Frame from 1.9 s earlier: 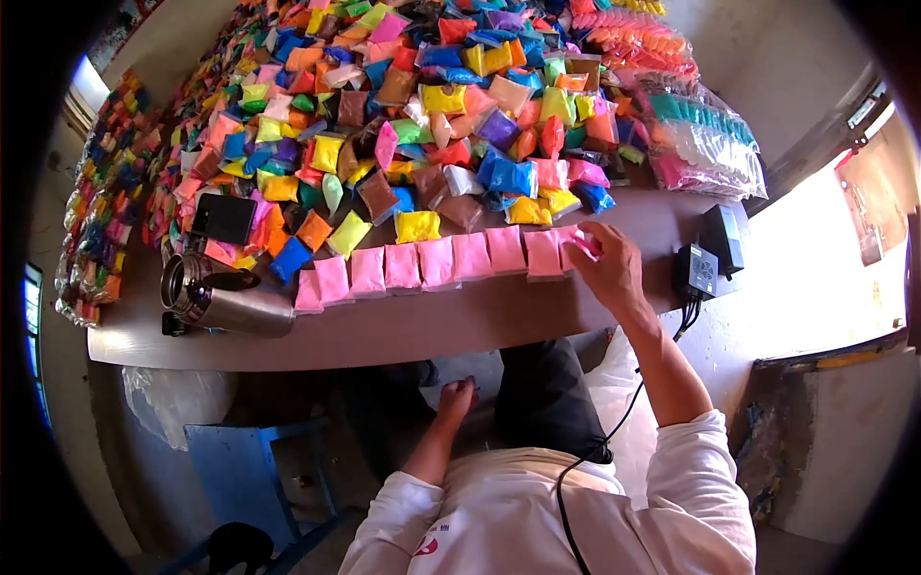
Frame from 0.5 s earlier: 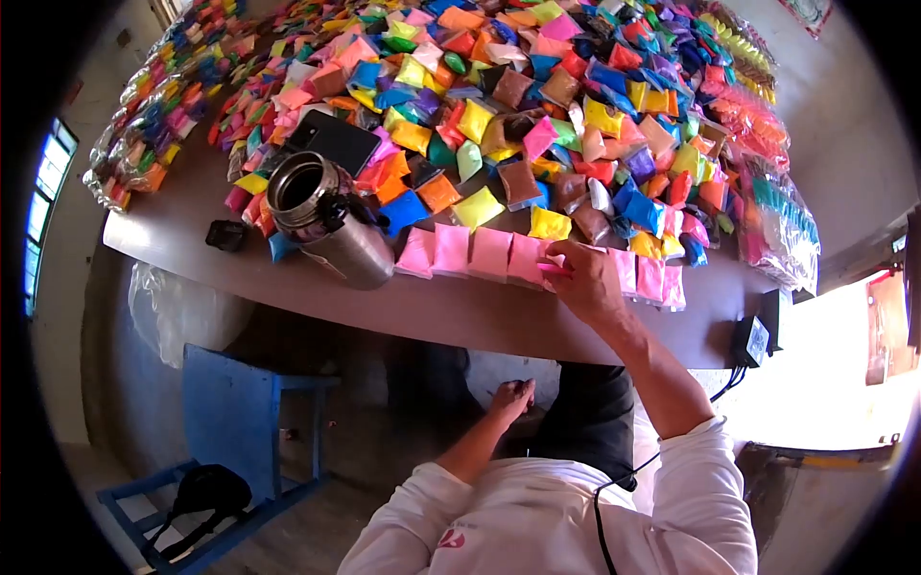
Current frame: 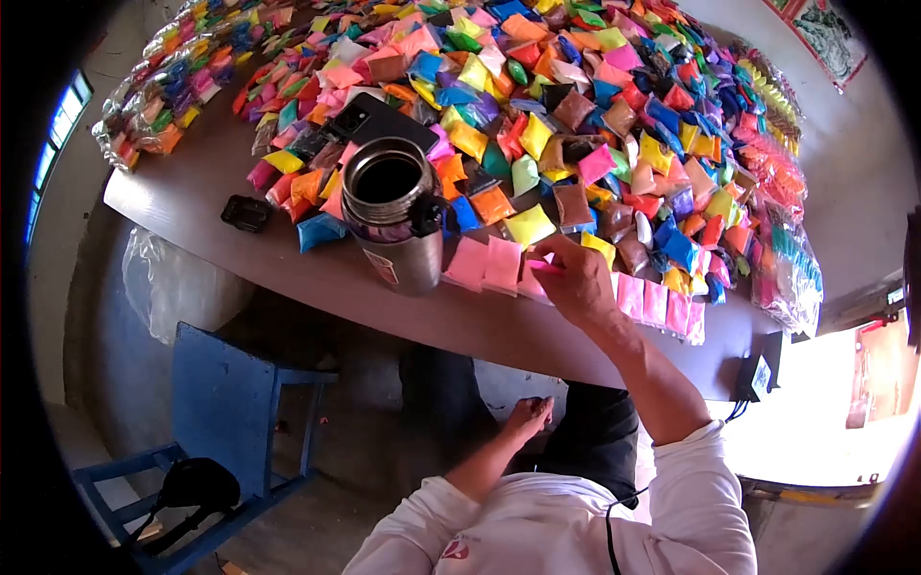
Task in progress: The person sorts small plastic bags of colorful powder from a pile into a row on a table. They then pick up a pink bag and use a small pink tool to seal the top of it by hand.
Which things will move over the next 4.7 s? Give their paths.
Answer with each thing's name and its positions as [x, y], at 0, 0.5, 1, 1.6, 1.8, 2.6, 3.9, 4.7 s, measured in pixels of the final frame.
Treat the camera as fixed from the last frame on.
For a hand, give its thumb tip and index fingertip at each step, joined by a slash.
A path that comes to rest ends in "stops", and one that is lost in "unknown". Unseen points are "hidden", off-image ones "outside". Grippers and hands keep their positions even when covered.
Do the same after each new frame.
small pink powder bag: [482, 16] [482, 16] [482, 16] [482, 16] [482, 16] [482, 16] [498, 11] [525, 13]
small pink plastic tool: [544, 266] [511, 290] [515, 297] [512, 296] [510, 296] [518, 302] hidden [549, 3]
left hand: [552, 398]/[547, 419] [533, 400]/[526, 413] [511, 387]/[514, 400] [438, 386]/[428, 396] [455, 381]/[445, 391] [527, 346]/[513, 330] [457, 363]/[449, 357] [441, 362]/[434, 367]
right hand: [535, 270]/[541, 254] [523, 281]/[521, 267] [525, 289]/[528, 275] [530, 283]/[530, 282] [527, 282]/[528, 280] [530, 291]/[533, 279] [506, 12]/[498, 2] [523, 12]/[537, 14]

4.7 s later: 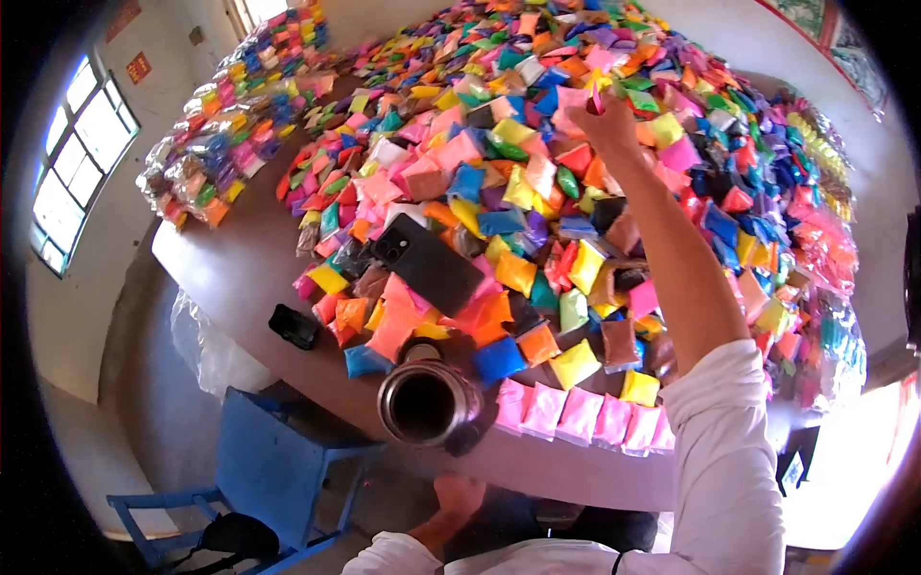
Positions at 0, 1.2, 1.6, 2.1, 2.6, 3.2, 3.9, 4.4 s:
small pink powder bag: [571, 106] [650, 507] [653, 504] [648, 504] [649, 502] [644, 499] stops
small pink plastic tool: [597, 101] [688, 507] [697, 505] [691, 508] stops
left hand: [481, 472]/[475, 475] [652, 518]/[646, 522] [654, 521]/[654, 517] [649, 525]/[642, 527] [646, 523]/[638, 524] stops
right hand: [570, 116]/[585, 114] [660, 524]/[654, 517] [670, 518]/[662, 510] [664, 518]/[655, 510] [657, 520]/[652, 507] [665, 512]/[658, 506] [657, 512]/[653, 508] [667, 512]/[657, 514]

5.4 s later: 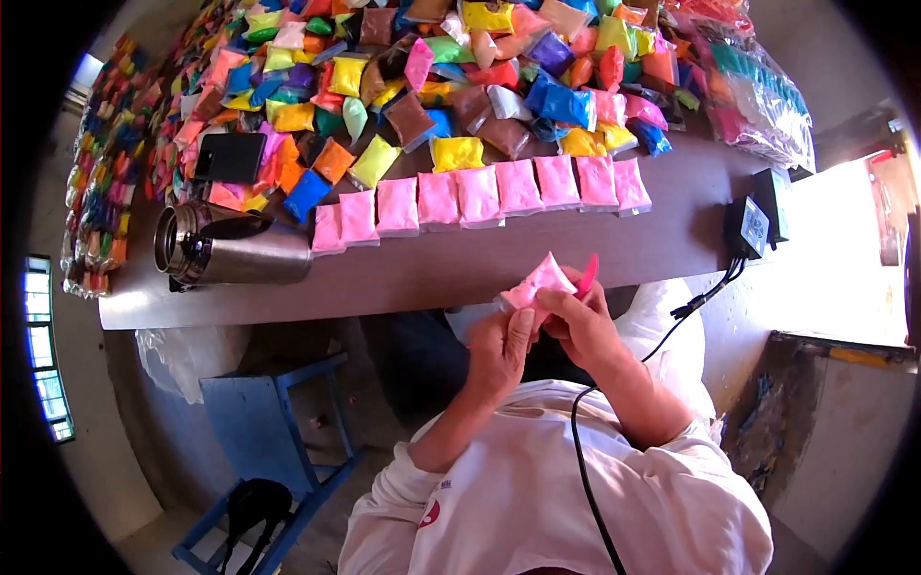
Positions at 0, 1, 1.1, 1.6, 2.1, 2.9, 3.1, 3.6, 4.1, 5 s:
left hand: [528, 311]/[530, 333] [536, 320]/[541, 339] [535, 319]/[537, 338] [534, 316]/[536, 335] [535, 321]/[540, 337] [537, 325]/[537, 338] [538, 324]/[539, 339] [540, 327]/[540, 343] [539, 329]/[538, 341] [537, 322]/[538, 347]

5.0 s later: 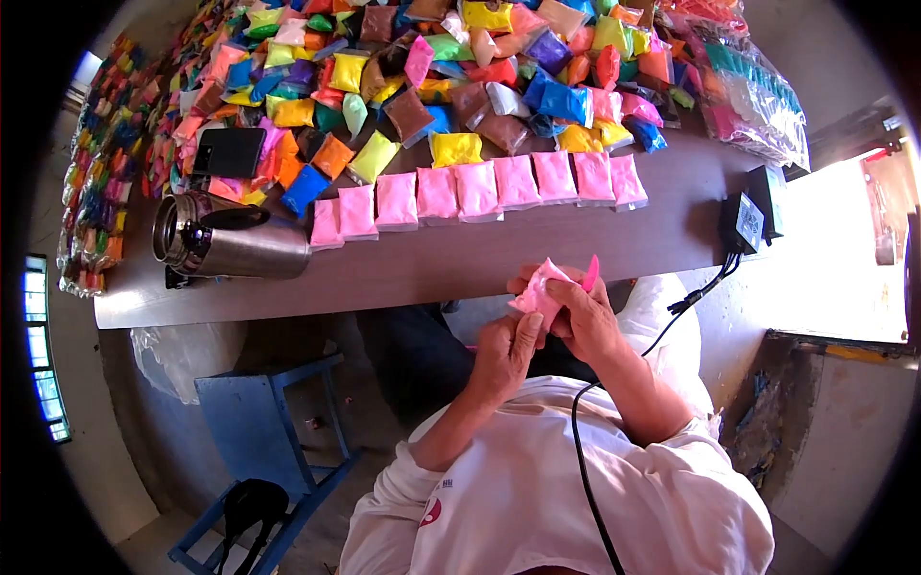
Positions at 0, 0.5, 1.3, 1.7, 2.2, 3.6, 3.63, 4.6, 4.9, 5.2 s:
small pink powder bag: [541, 292] [545, 286] [552, 301] [552, 293] [548, 295] [553, 298] [553, 298] [557, 302] [536, 288] [537, 293]
small pink plastic tool: [590, 275] [589, 283] [603, 280] [600, 281] [596, 276] [594, 280] [594, 280] [597, 272] [571, 278] [572, 283]
left hand: [536, 314]/[537, 340] [533, 316]/[540, 336] [549, 325]/[546, 350] [542, 322]/[544, 347] [526, 310]/[535, 347] [543, 321]/[553, 340] [544, 323]/[553, 341] [554, 326]/[555, 345] [532, 313]/[542, 336] [532, 319]/[540, 342]
right hand: [555, 282]/[528, 267] [546, 294]/[536, 298] [563, 293]/[552, 293] [555, 303]/[545, 295] [559, 313]/[536, 284] [561, 299]/[553, 304] [562, 299]/[553, 303] [574, 283]/[560, 293] [556, 299]/[548, 305] [560, 302]/[543, 309]

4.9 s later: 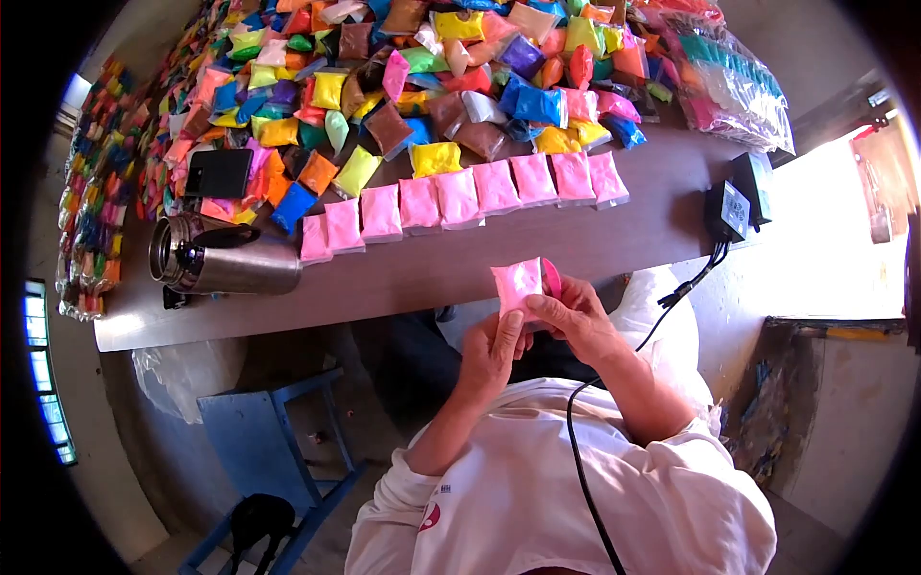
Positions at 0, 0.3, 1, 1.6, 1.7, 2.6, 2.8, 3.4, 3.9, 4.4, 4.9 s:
small pink powder bag: [518, 289] [519, 294] [532, 302] [537, 311] [541, 324] [532, 312] [521, 302] [523, 295] [534, 285] stops
left hand: [516, 314]/[529, 336] [516, 320]/[527, 343] [527, 324]/[531, 351] [522, 332]/[519, 368] [527, 339]/[531, 372] [527, 334]/[543, 345] [522, 326]/[536, 343] [514, 307]/[525, 336] [526, 294]/[535, 328] stops
right hand: [536, 299]/[530, 305] [541, 301]/[526, 309] [548, 281]/[533, 292] [562, 318]/[527, 297] [562, 335]/[526, 316] [532, 308]/[523, 298] [531, 300]/[520, 296] [573, 277]/[566, 291] [561, 280]/[572, 281] [564, 278]/[567, 277] [557, 269]/[570, 270]

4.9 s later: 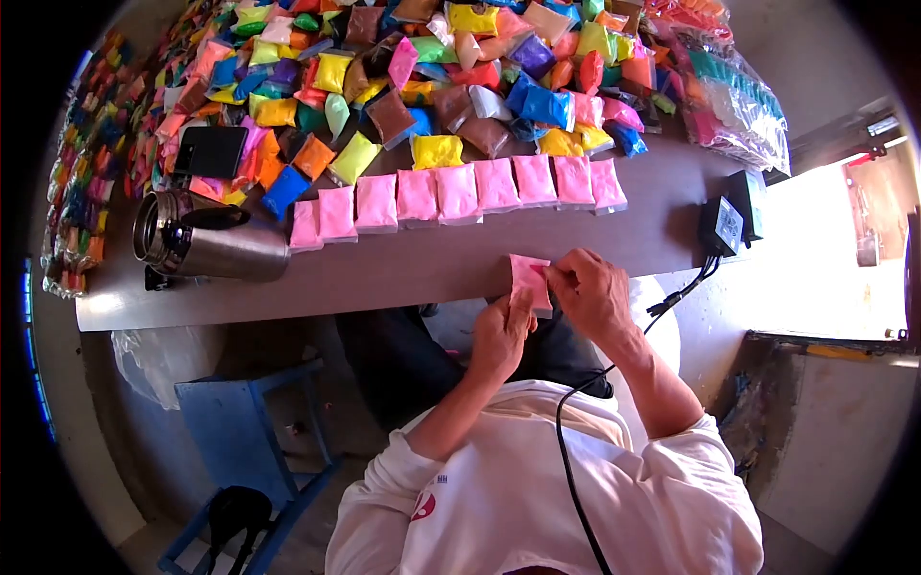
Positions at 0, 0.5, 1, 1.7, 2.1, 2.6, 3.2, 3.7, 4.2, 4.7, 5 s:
small pink plastic tool: [540, 269] [523, 274] [526, 267] [553, 263] [560, 257] [531, 278] [543, 252] [539, 269] [538, 272] [554, 264] [539, 280]
left hand: [528, 293]/[527, 325] [525, 298]/[527, 330] [535, 297]/[530, 322] [493, 286]/[541, 312] [529, 289]/[533, 324] [526, 285]/[539, 323] [540, 286]/[547, 319] [531, 286]/[542, 324] [528, 287]/[543, 327] [534, 282]/[546, 318] [527, 281]/[530, 326]
right hand: [555, 272]/[567, 274] [537, 271]/[552, 274] [532, 269]/[542, 264] [555, 267]/[552, 270] [570, 267]/[575, 261] [546, 282]/[548, 273] [561, 254]/[568, 258] [556, 274]/[566, 277] [553, 280]/[567, 285] [571, 273]/[584, 278] [553, 283]/[567, 289]

